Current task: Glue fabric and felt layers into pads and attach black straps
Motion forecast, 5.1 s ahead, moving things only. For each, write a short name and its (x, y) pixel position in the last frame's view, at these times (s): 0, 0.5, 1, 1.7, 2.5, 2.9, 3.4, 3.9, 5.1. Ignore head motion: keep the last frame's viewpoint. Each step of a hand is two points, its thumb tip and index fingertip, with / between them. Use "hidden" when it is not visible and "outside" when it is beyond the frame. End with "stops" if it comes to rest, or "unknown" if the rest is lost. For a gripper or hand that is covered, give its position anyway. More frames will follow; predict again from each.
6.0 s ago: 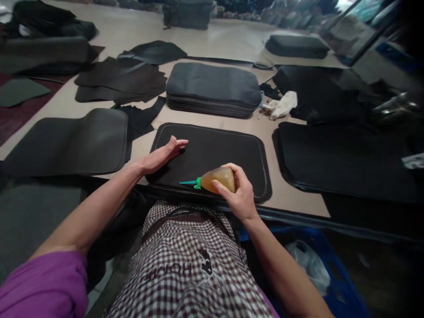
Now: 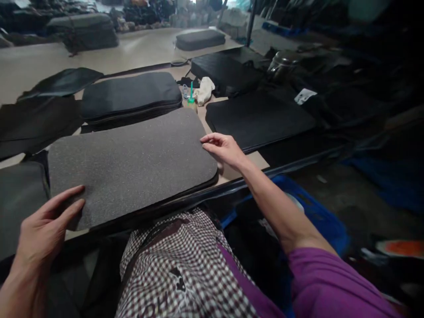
gray felt sheet: (132, 166) (141, 169) (147, 166) (158, 169) stops
right hand: (203, 146)/(201, 142) (210, 161)/(204, 144) (207, 164)/(202, 148) (205, 170)/(196, 169) (203, 170)/(195, 168) (202, 166)/(201, 162) (174, 167)/(173, 150) (174, 167)/(174, 150) (191, 133)/(189, 126)

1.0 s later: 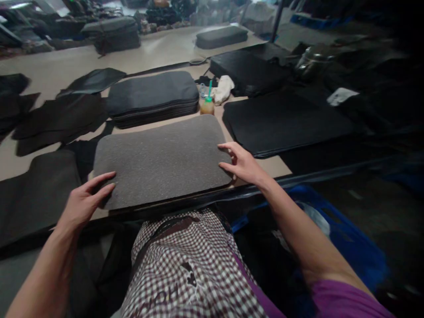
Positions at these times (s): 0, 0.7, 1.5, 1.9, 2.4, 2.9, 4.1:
gray felt sheet: (162, 162) (172, 165) stops
left hand: (117, 184)/(115, 175) (115, 186)/(117, 177) (116, 186)/(112, 172) (112, 183)/(117, 175) (179, 156)/(168, 140) (138, 162)/(118, 154) (166, 174)/(159, 155)
right hand: (223, 165)/(219, 148) (219, 171)/(210, 168) (218, 171)/(209, 168) (216, 166)/(216, 162) (188, 165)/(188, 148) (188, 164)/(189, 148) (208, 132)/(206, 125)

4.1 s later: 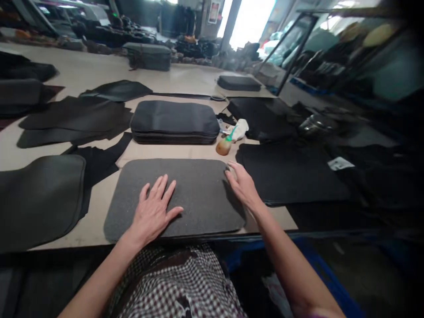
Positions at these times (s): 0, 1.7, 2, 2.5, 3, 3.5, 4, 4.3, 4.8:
glue bottle with green nozzle: (224, 146) hidden (184, 160) (137, 196) (134, 196) (147, 159) (157, 152) (173, 154) (243, 158)

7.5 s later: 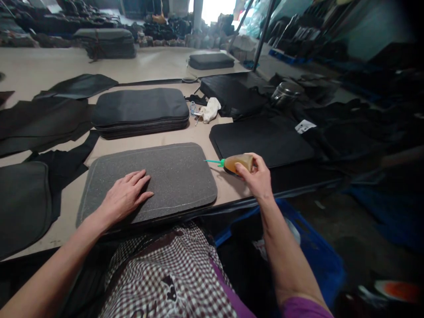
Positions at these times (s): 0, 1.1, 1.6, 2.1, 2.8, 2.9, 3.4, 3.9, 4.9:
glue bottle with green nozzle: (237, 163) (198, 125) (195, 128) stops
black strap: (78, 155) (78, 155) (73, 154) (53, 133) (184, 200) (185, 200) (183, 193) (181, 185) (183, 185)
left hand: (151, 193)/(150, 178) (63, 183)/(69, 176) (67, 171)/(72, 177) (20, 138)/(21, 135) (155, 160)/(166, 171) (169, 170)/(171, 175) (168, 155)/(167, 159) (173, 150)/(171, 152) (174, 150)/(172, 152)
right hand: (237, 165)/(244, 155) (191, 129)/(197, 121) (195, 133)/(202, 123) (194, 163)/(188, 152) (175, 189)/(177, 193) (177, 189)/(178, 193) (193, 202)/(192, 194) (192, 199)/(189, 200) (192, 204)/(186, 206)

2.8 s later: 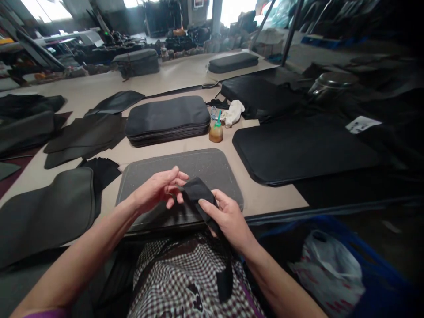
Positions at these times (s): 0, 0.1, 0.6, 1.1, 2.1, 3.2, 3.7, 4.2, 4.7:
black strap: (209, 210) (210, 209) (207, 199) (206, 189) (209, 185) (210, 180) (213, 181) (212, 175) (210, 175)
left hand: (181, 169)/(190, 179) (194, 179)/(194, 183) (191, 162)/(189, 166) (195, 157)/(193, 158) (197, 157)/(194, 159) (197, 156)/(194, 158) (198, 157)/(195, 158) (195, 152)/(193, 154) (194, 150)/(192, 151)
right hand: (200, 199)/(201, 202) (201, 198)/(202, 202) (218, 213)/(216, 203) (216, 209)/(212, 209) (216, 214)/(209, 216) (217, 213)/(211, 214) (220, 215)/(213, 215) (218, 200)/(212, 203) (216, 198)/(211, 202)

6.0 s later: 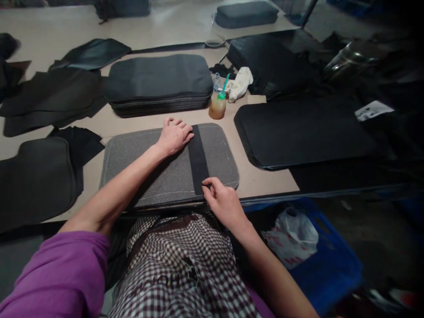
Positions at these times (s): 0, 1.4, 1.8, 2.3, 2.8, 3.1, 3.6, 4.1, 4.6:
black strap: hidden (59, 147) outside (106, 243) (127, 195) (138, 170) (139, 169) (134, 172) (135, 171)
left hand: (194, 136)/(193, 133) (59, 148)/(61, 149) outside (65, 201)/(89, 187) (119, 154)/(124, 158) (135, 136)/(133, 138) (140, 135)/(135, 137) (139, 139)/(141, 141) (138, 145)/(140, 142)
right hand: (206, 188)/(203, 186) (183, 201)/(183, 192) (150, 192)/(143, 182) (113, 211)/(122, 214) (137, 205)/(138, 207) (144, 191)/(146, 175) (142, 189)/(141, 178) (133, 195)/(139, 190) (138, 200)/(140, 198)

